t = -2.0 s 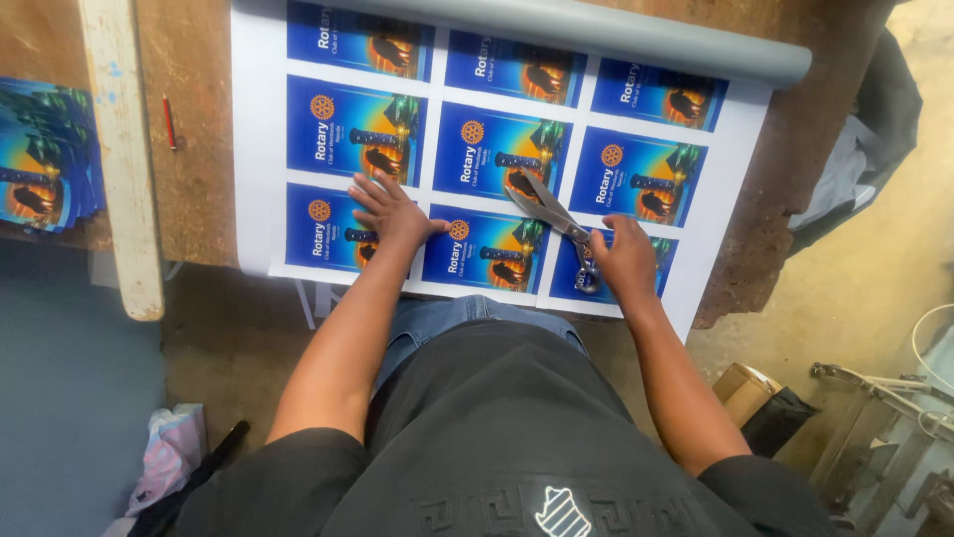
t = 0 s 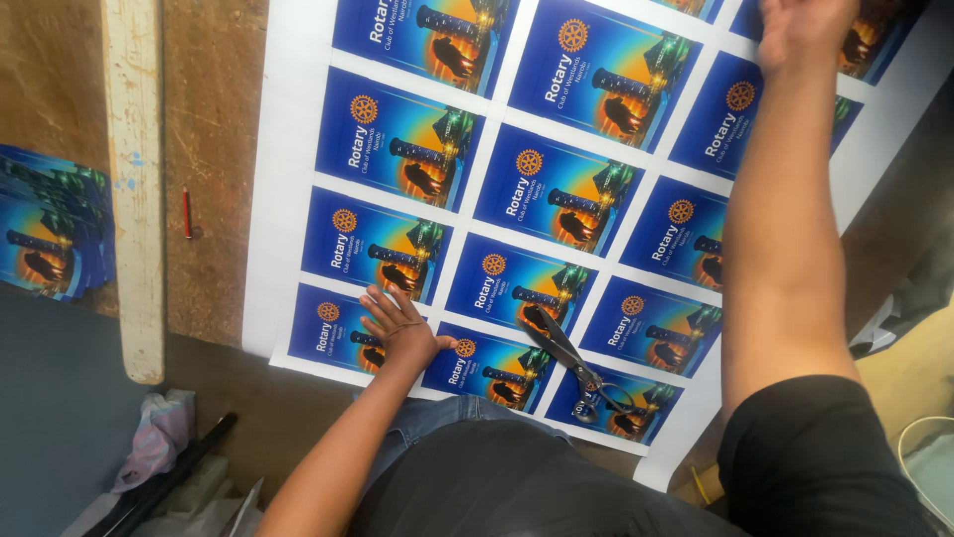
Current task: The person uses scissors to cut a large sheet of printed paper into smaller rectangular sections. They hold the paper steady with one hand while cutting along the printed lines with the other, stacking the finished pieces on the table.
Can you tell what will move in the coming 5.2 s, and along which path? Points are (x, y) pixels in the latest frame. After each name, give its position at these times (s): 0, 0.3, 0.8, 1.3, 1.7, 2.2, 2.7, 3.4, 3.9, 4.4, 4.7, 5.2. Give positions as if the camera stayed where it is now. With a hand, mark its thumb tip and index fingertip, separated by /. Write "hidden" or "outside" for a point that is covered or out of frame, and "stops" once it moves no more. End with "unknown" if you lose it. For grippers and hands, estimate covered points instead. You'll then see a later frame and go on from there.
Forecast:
long white wooden straightedge: (136, 161) (136, 161) (136, 161) (136, 161) (136, 161) (153, 177) (150, 178) (231, 236) (283, 200) (282, 195) (282, 190) (287, 228)
red pencil: (188, 212) (188, 212) (188, 212) (188, 212) (188, 212) (193, 203) (196, 192) (242, 314) (271, 391) (283, 375) hidden hidden
large sheet printed with Rotary designs: (559, 186) (551, 204) stops
left hand: (452, 341)/(391, 287) (454, 339)/(391, 283) (449, 339)/(385, 282) (268, 316)/(231, 291) (190, 287)/(129, 267) (177, 288)/(119, 259) (171, 291)/(114, 260) (237, 336)/(196, 322) (283, 287)/(251, 270) (279, 289)/(239, 260) (288, 283)/(248, 252) (286, 263)/(258, 228)
right hand: outside (678, 204)/(673, 189) (559, 376)/(555, 363) (382, 333)/(390, 320) (223, 230)/(246, 217) (213, 202)/(219, 202) (214, 200)/(218, 200) (300, 386)/(300, 381) (252, 390)/(262, 386) (270, 372)/(274, 381) stops

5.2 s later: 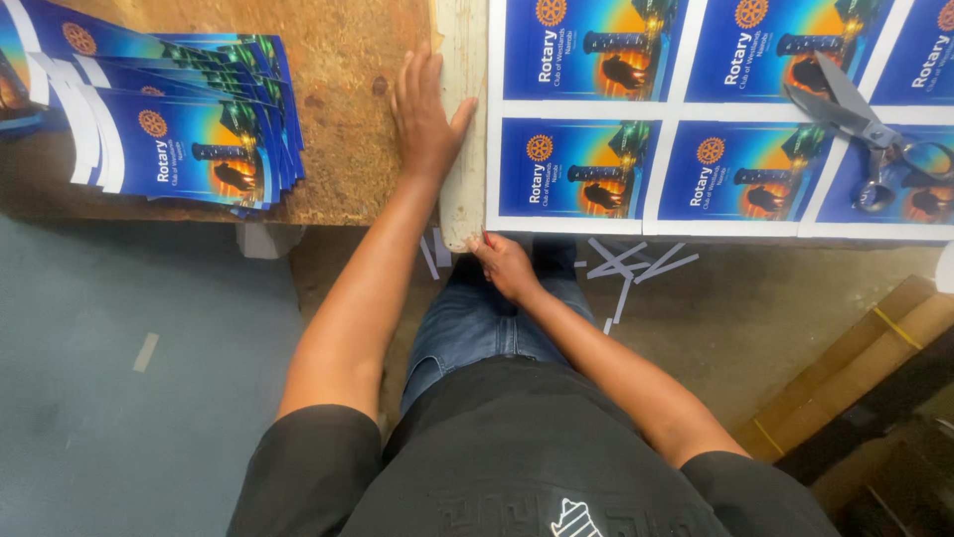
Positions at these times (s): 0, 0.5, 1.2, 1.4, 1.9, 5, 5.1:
long white wooden straightedge: (465, 52) (463, 68) (464, 56) (458, 14) outside outside outside
left hand: (471, 100)/(438, 55) (469, 99)/(438, 53) (472, 96)/(439, 50) (490, 75)/(434, 24) (488, 49)/outside (476, 20)/outside (476, 22)/outside

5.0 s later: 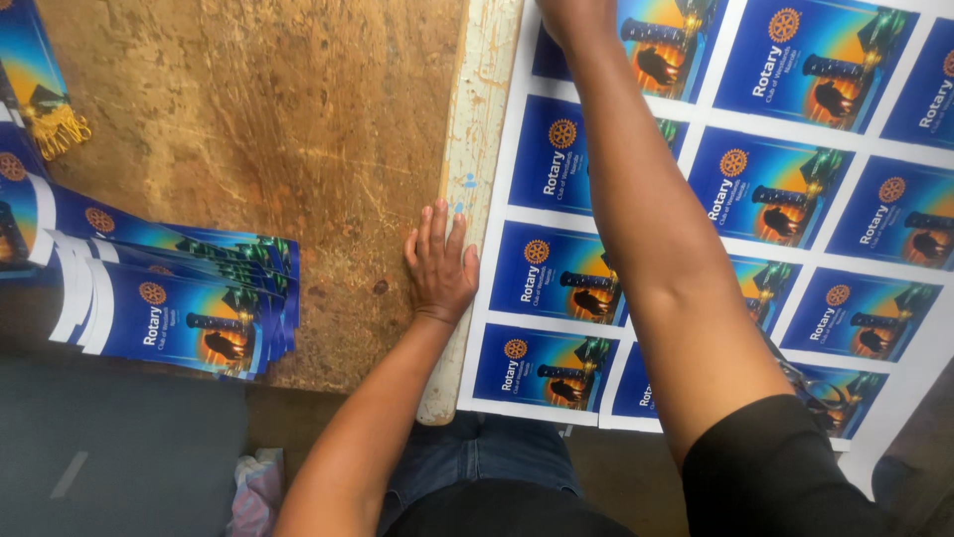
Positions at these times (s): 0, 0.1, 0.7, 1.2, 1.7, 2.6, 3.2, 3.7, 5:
large metal scissors: (797, 380) (797, 380) (797, 380) (797, 380) (797, 380) (797, 380) (786, 377) (777, 346) (462, 401)
long white wooden straightedge: (468, 191) (470, 198) (468, 213) (471, 224) (414, 256) (323, 304) stops
red pencil: hidden hidden (486, 270) (479, 363) (472, 448) (348, 324) (358, 322) stops
large sheet printed with Rotary designs: (760, 186) (760, 186) (760, 186) (760, 186) (760, 186) (760, 186) (760, 186) (727, 285) (666, 337)
left hand: (472, 247)/(462, 216) (472, 248)/(462, 217) (469, 239)/(460, 210) (483, 240)/(463, 209) (438, 262)/(402, 226) (380, 397)/(373, 389) (433, 363)/(425, 346) (428, 349)/(430, 353) (436, 345)/(436, 348)

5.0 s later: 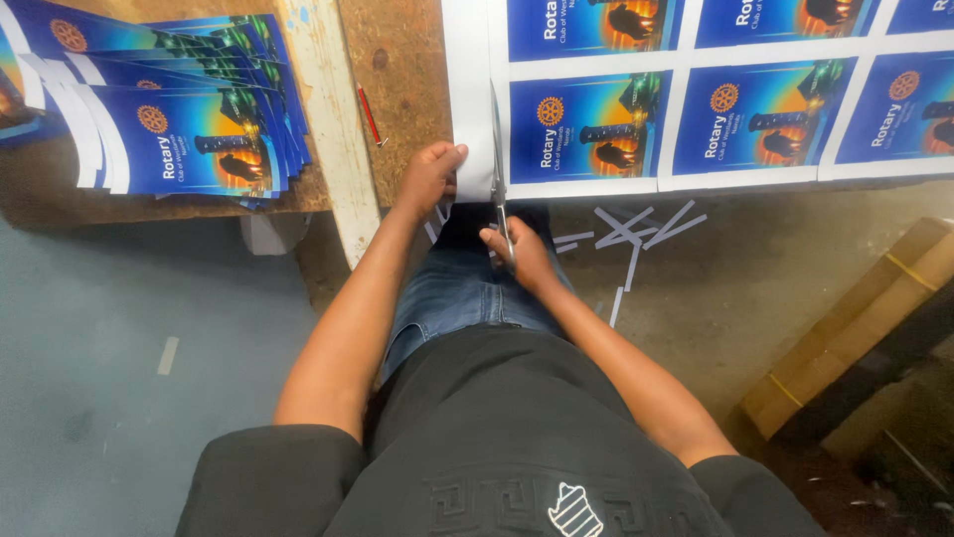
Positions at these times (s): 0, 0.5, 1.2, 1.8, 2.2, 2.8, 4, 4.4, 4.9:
large metal scissors: (499, 186) (496, 183) (494, 181) (493, 165) (492, 144) (491, 117) (486, 53) (486, 39) (481, 10)
large sheet printed with Rotary designs: (730, 60) (726, 66) (724, 66) (720, 63) (720, 61) (723, 60) (731, 43) stops
right hand: (479, 232)/(493, 242) (474, 223)/(490, 240) (475, 222)/(493, 240) (472, 203)/(493, 226) (466, 184)/(489, 208) (467, 159)/(489, 184) (462, 95)/(483, 125) (462, 82)/(481, 111) (458, 56)/(478, 86)

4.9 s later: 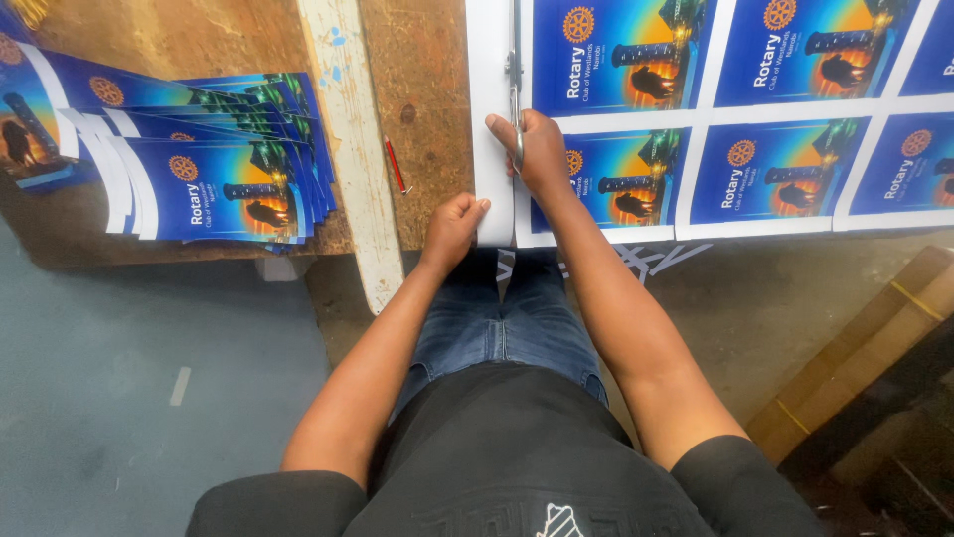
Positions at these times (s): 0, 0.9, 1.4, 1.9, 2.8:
large metal scissors: (514, 70) outside outside outside outside
large sheet printed with Rotary designs: (745, 87) (756, 69) (760, 54) (771, 45) outside
left hand: (485, 200)/(484, 213) (486, 204)/(475, 224) (486, 205)/(475, 225) (492, 197)/(480, 213) outside
right hand: (491, 113)/(509, 141) (485, 32)/(516, 59) outside/(516, 25) outside/(516, 15) outside/(510, 4)

